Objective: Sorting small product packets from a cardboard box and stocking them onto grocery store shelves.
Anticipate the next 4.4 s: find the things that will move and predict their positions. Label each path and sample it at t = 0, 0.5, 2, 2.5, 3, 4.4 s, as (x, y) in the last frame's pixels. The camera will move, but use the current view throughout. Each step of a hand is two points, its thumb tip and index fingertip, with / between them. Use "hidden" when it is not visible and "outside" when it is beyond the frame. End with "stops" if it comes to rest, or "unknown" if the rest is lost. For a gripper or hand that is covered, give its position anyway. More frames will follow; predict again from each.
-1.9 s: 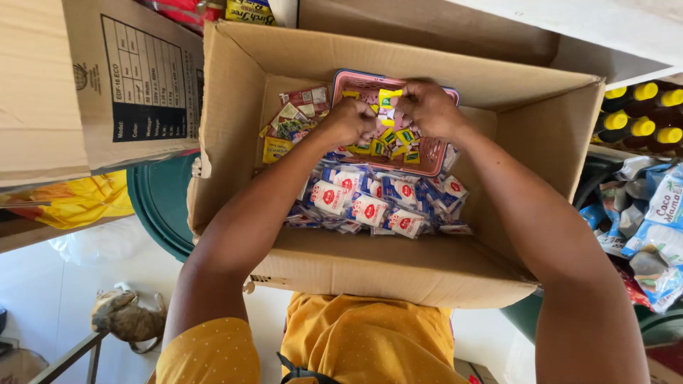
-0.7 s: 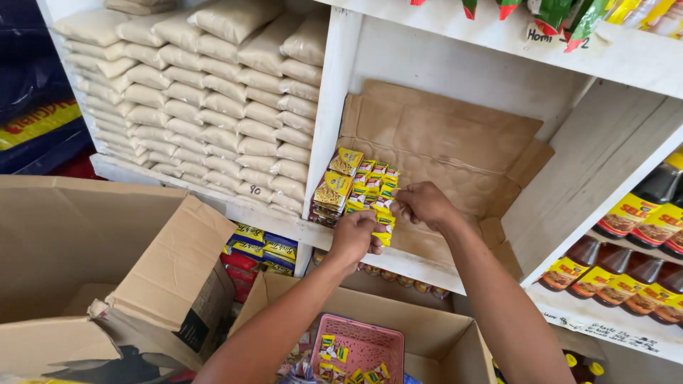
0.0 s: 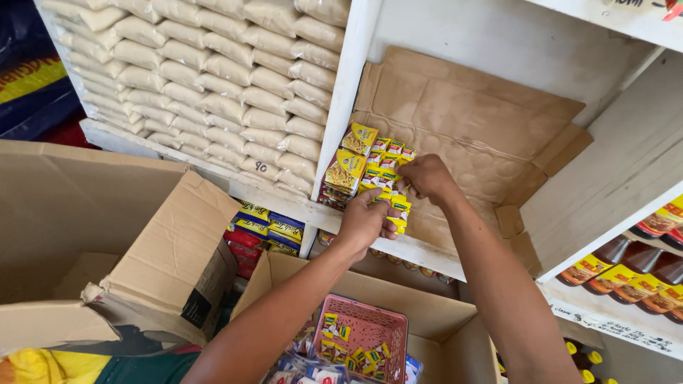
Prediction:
yellow Knorr seasoning packet: (398, 210) (407, 221) stops
yellow Knorr seasoning packet: hidden hidden (370, 356) (389, 349) (418, 308) (413, 185)
left hand: (386, 205)/(384, 191) (379, 270)/(378, 276) (366, 368)/(369, 356) (388, 358)/(384, 357) (405, 320)/(403, 302) (386, 194)/(386, 180)
right hand: (400, 170)/(400, 178) (398, 289)/(395, 297) (375, 357)/(373, 355) (396, 346)/(394, 347) (429, 301)/(427, 308) (428, 174)/(425, 177)

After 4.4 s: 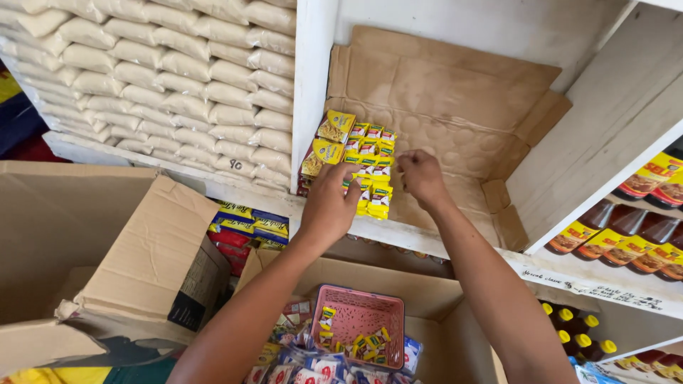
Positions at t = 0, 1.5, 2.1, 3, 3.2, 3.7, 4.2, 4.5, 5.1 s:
yellow Knorr seasoning packet: hidden hidden (353, 333) (358, 324) (357, 316) (367, 207) (353, 193) (351, 192) (357, 194)
left hand: (356, 183)/(355, 169) (346, 358)/(345, 358) (342, 352)/(339, 345) (354, 340)/(352, 344) (347, 330)/(354, 323) (365, 219)/(366, 230) (346, 196)/(354, 209) (347, 199)/(354, 209) (372, 286)/(369, 286)
right hand: (400, 158)/(398, 161) (362, 355)/(359, 354) (361, 344)/(361, 343) (363, 319)/(363, 321) (369, 314)/(365, 315) (380, 195)/(381, 199) (364, 175)/(370, 175) (364, 172)/(370, 171) (382, 301)/(378, 299)

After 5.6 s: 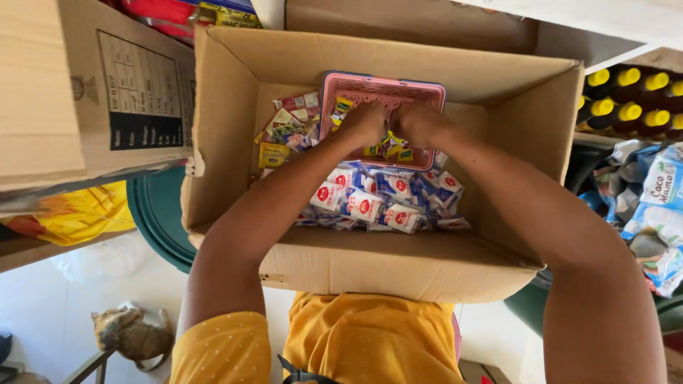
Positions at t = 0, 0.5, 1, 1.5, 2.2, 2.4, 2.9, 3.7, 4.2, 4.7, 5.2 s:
left hand: (384, 125)/(380, 128) (369, 130)/(366, 119) (375, 121)/(368, 120) (370, 127)/(370, 134) outside/(417, 24) outside outside outside (399, 41)/(401, 50) (378, 130)/(376, 123) (365, 136)/(367, 132)
right hand: (401, 131)/(398, 131) (390, 141)/(385, 127) (381, 104)/(384, 105) (383, 98)/(388, 102) outside outside outside outside (412, 50)/(407, 66) (404, 133)/(393, 129) (383, 144)/(380, 136)

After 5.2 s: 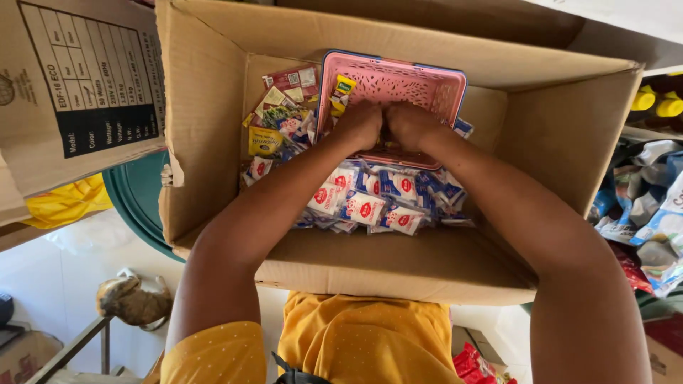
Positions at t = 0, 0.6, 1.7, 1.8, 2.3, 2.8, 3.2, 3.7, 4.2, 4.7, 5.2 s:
left hand: (373, 126)/(376, 121) (372, 106)/(371, 95) outside outside unknown
right hand: (393, 138)/(390, 128) (380, 110)/(381, 106) unknown

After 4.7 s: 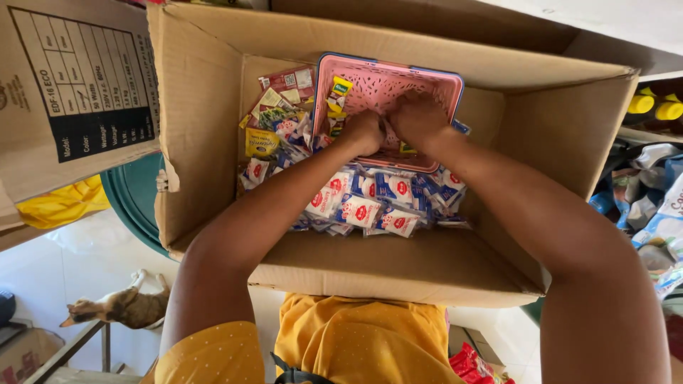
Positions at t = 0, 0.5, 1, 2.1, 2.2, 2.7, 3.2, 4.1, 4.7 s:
left hand: (382, 133)/(377, 132) (386, 131)/(384, 130) (376, 141)/(370, 145) unknown
right hand: (398, 122)/(398, 119) (389, 105)/(393, 104) (397, 103)/(399, 104) unknown

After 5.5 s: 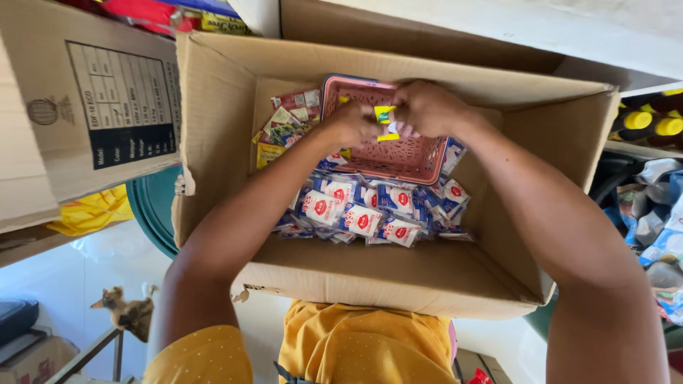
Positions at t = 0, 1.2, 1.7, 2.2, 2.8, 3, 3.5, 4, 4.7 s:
left hand: (384, 133)/(379, 129) outside outside outside outside outside outside outside outside

